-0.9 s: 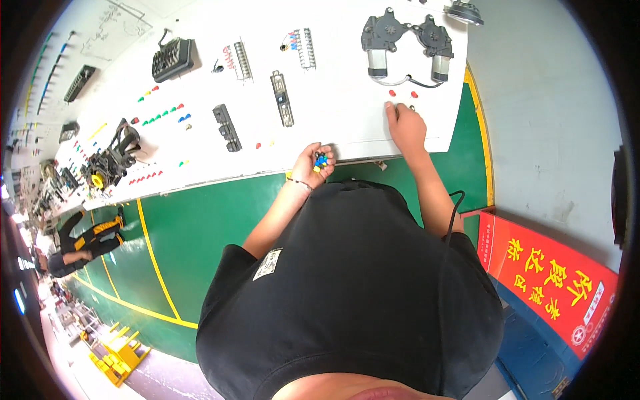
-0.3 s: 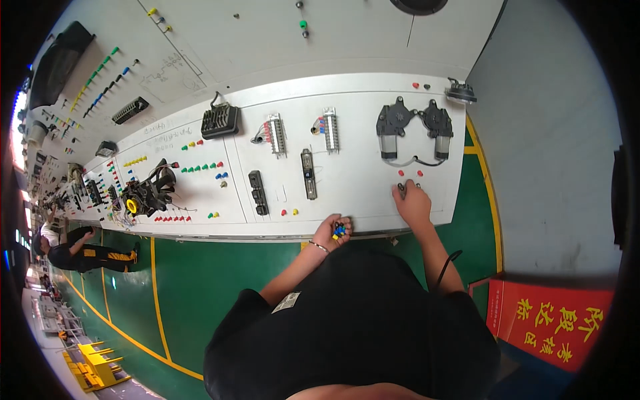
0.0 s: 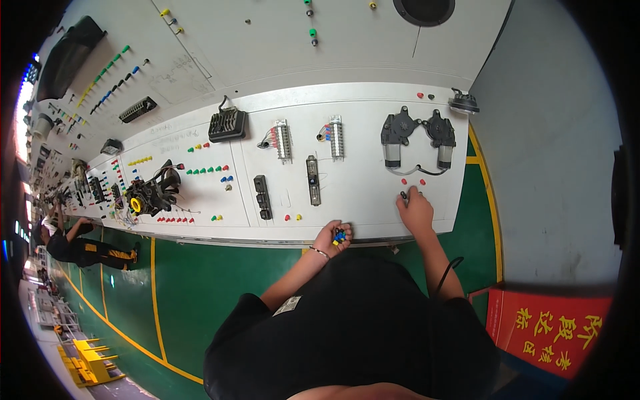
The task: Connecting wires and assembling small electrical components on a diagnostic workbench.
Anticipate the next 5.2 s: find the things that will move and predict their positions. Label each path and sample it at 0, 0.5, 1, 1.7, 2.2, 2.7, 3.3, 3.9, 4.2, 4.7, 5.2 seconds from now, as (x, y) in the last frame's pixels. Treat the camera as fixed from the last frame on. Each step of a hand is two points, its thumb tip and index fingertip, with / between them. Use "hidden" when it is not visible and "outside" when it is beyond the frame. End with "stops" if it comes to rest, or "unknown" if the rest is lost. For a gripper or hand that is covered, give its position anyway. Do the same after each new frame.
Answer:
handful of blue, yellow and black terminal caps: (339, 237) (342, 230) (340, 229) (337, 231) (333, 231) (329, 233) (325, 243) stops
small black terminal cap: (404, 196) (405, 191) (405, 192) (406, 192) (408, 192) (412, 187) (411, 193) (412, 192) (413, 191) (416, 192) (417, 188)
left hand: (340, 219)/(346, 226) (336, 211)/(356, 214) (334, 212)/(356, 213) (332, 215)/(352, 214) (328, 215)/(348, 216) (323, 215)/(344, 217) (320, 226)/(341, 230) (317, 228)/(337, 231) stops
right hand: (404, 193)/(408, 200) (404, 189)/(410, 198) (404, 191)/(411, 201) (403, 192)/(411, 197) (405, 194)/(413, 195) (406, 196)/(418, 197) (408, 204)/(415, 206) (411, 191)/(420, 196) stops

